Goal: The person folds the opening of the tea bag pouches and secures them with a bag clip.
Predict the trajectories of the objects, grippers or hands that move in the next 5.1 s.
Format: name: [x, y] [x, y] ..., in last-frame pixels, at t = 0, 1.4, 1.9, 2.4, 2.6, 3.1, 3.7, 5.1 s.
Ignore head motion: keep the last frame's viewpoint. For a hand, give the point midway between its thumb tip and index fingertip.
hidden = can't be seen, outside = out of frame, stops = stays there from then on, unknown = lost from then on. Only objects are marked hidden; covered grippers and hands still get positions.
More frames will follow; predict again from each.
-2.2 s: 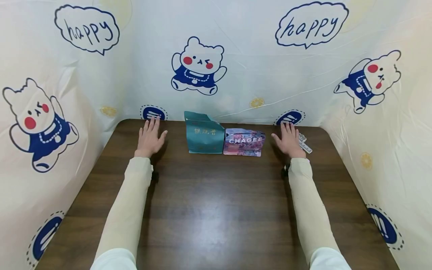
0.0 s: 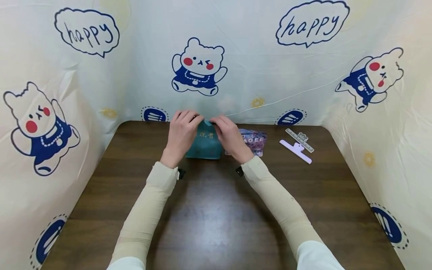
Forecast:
teal tea pouch: [204, 140] [209, 156] stops
left hand: [195, 119] [214, 143] [214, 141] [214, 142] [214, 142] [214, 142] [213, 142] [205, 141]
right hand: [205, 124] [218, 145] stops

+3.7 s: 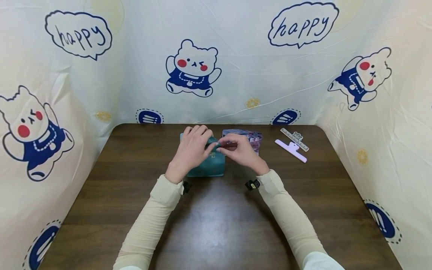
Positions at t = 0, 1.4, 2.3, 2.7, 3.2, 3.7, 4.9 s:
left hand: [208, 142] [200, 142] [198, 142] [200, 144] [203, 143] stops

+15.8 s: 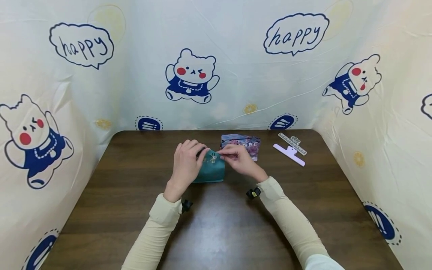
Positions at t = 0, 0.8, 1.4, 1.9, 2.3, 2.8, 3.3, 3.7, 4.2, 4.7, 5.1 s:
right hand: [213, 156] [213, 157] [209, 156] [206, 156] [205, 154] [205, 154] [206, 156] [208, 157] [210, 158] stops

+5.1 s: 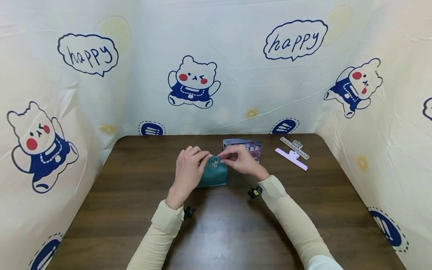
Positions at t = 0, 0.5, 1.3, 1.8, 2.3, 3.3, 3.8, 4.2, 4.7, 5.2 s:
lavender bag clip: [292, 158] [292, 158] [292, 158] [292, 158] [292, 158] [291, 157] [291, 158] [290, 161] [285, 165] [265, 178]
right hand: [214, 161] [216, 161] [217, 160] [218, 160] [233, 156] [286, 154] [286, 155] [286, 154] [282, 161] [263, 174]

